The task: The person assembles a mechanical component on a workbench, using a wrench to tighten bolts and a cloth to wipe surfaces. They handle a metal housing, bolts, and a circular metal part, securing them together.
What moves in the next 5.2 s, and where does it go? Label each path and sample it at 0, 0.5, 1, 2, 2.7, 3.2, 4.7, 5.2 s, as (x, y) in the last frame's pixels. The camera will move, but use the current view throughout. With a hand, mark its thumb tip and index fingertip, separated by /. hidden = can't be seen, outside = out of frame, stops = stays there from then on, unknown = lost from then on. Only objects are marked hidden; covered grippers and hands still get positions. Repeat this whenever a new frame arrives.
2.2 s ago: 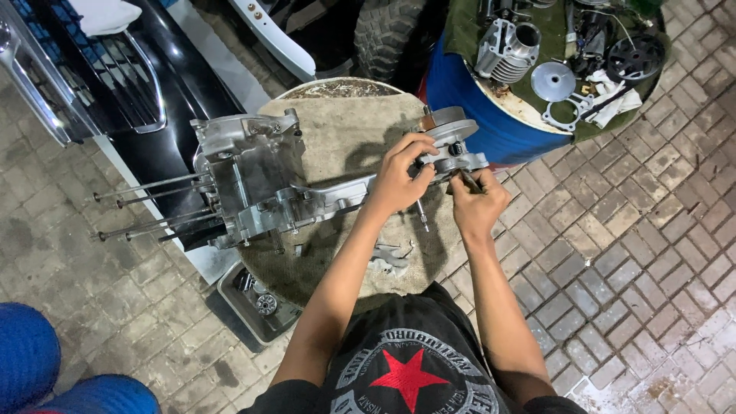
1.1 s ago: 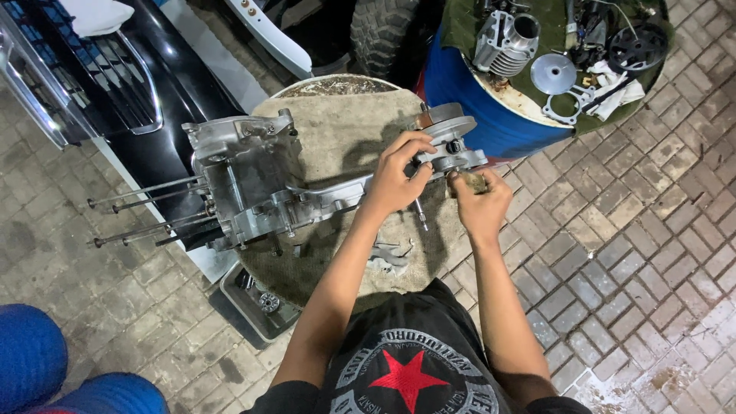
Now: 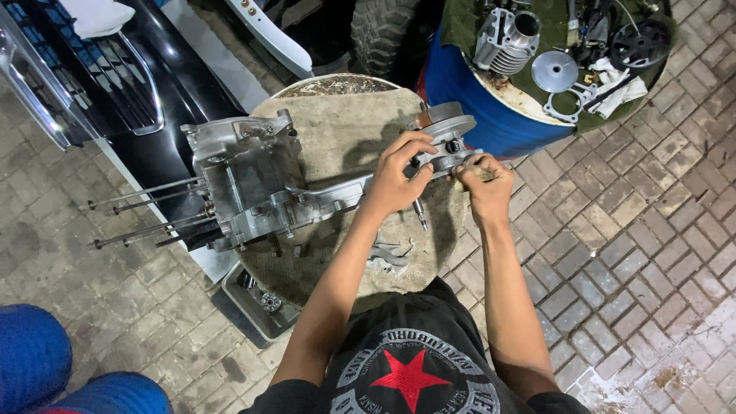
tan and grey piece of sandpaper: (482, 174) (480, 174) (500, 172) (456, 187) (439, 210) (434, 203) (427, 204) (438, 182)
left hand: (428, 163)/(436, 152) (429, 162)/(437, 153) (428, 162)/(434, 152) (448, 188)/(452, 177) (438, 194)/(438, 198) (430, 185)/(436, 193) (422, 204)/(423, 202) (426, 220)/(438, 227)
right hand: (456, 168)/(471, 182) (456, 170)/(472, 181) (486, 158)/(490, 168) (442, 191)/(448, 187) (449, 188)/(449, 208) (440, 177)/(440, 204) (429, 189)/(430, 215) (438, 181)/(443, 209)

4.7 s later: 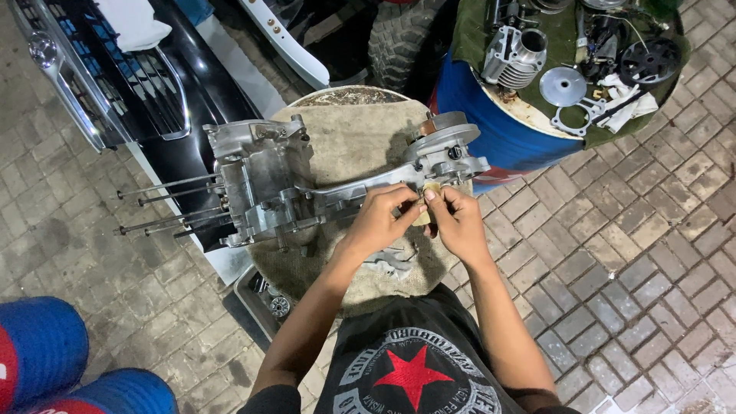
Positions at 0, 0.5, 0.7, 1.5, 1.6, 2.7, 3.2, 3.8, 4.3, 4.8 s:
tan and grey piece of sandpaper: (427, 204) (440, 184) (454, 176) (417, 225) (419, 230) (425, 218) (428, 215) (425, 215) (426, 222) (428, 209)
grey strip of sandpaper: hidden (433, 234) (438, 263) hidden hidden hidden hidden hidden hidden hidden
left hand: (421, 203)/(422, 201) (425, 219)/(436, 225) (437, 246)/(445, 252) (411, 215)/(410, 216) (418, 219)/(420, 209) (415, 216)/(422, 211) (418, 217)/(423, 209) (419, 220)/(423, 214) (418, 220)/(426, 222) (424, 209)/(426, 203)
right hand: (429, 189)/(429, 215) (439, 184)/(444, 211) (451, 177)/(451, 204) (424, 228)/(418, 220) (424, 224)/(424, 215) (422, 227)/(428, 213) (424, 224)/(429, 213) (427, 219)/(430, 213) (425, 227)/(426, 223) (428, 206)/(430, 204)

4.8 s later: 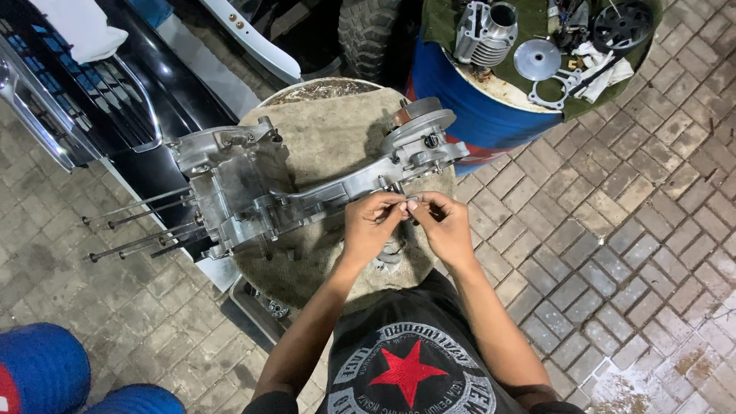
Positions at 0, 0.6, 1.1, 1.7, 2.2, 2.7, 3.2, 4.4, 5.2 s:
tan and grey piece of sandpaper: (407, 204) (447, 162) (444, 164) (439, 165) (448, 162) (441, 165) stops
left hand: (402, 204)/(404, 198) (425, 179)/(404, 132) (415, 176)/(403, 133) stops
right hand: (407, 201)/(408, 198) (440, 165)/(442, 168) (441, 165)/(444, 167) (439, 165)/(443, 168) (448, 163)/(453, 165) (443, 164)/(443, 166) stops

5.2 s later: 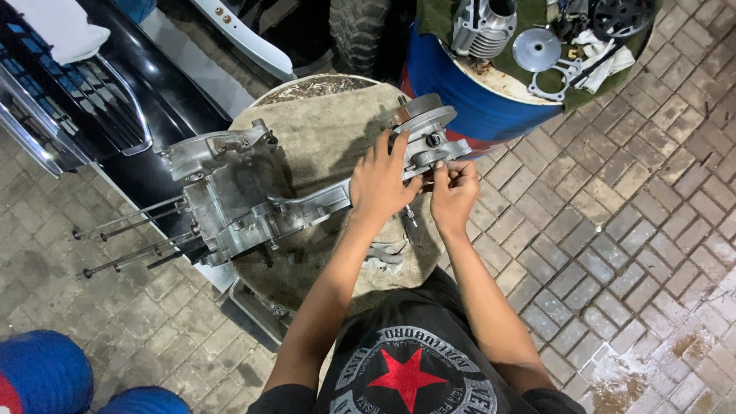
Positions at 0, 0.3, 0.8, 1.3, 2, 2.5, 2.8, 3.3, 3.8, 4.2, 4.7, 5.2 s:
tan and grey piece of sandpaper: (444, 164) (447, 163) (446, 161) (450, 160) (445, 160) (453, 155) (458, 156) (465, 153) (452, 162) (451, 161) (458, 155) (455, 154)
right hand: (443, 163)/(445, 167) (449, 161)/(449, 166) (445, 160)/(447, 164) (449, 159)/(450, 163) (445, 161)/(447, 165) (442, 152)/(447, 157) (455, 155)/(459, 159) (460, 155)/(465, 150) (450, 160)/(455, 164) (451, 163)/(455, 155) (453, 161)/(459, 156) (462, 156)/(467, 152)

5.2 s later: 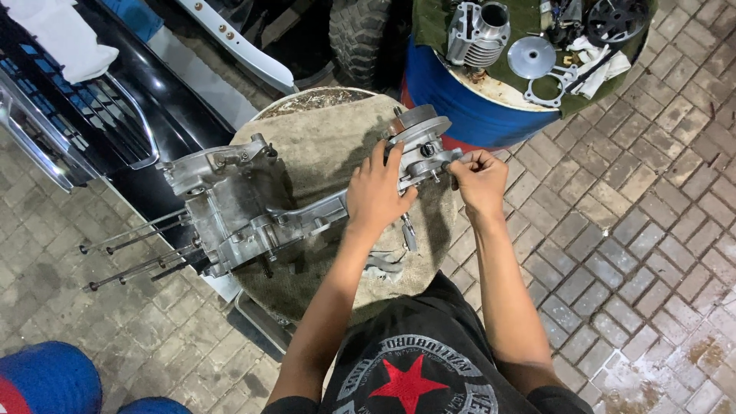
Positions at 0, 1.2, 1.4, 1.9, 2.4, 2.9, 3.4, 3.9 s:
right hand: (456, 166)/(461, 162) (454, 170)/(465, 169) (453, 168)/(467, 168) (453, 171)/(463, 168) (446, 172)/(446, 164) (443, 173)/(442, 169) stops

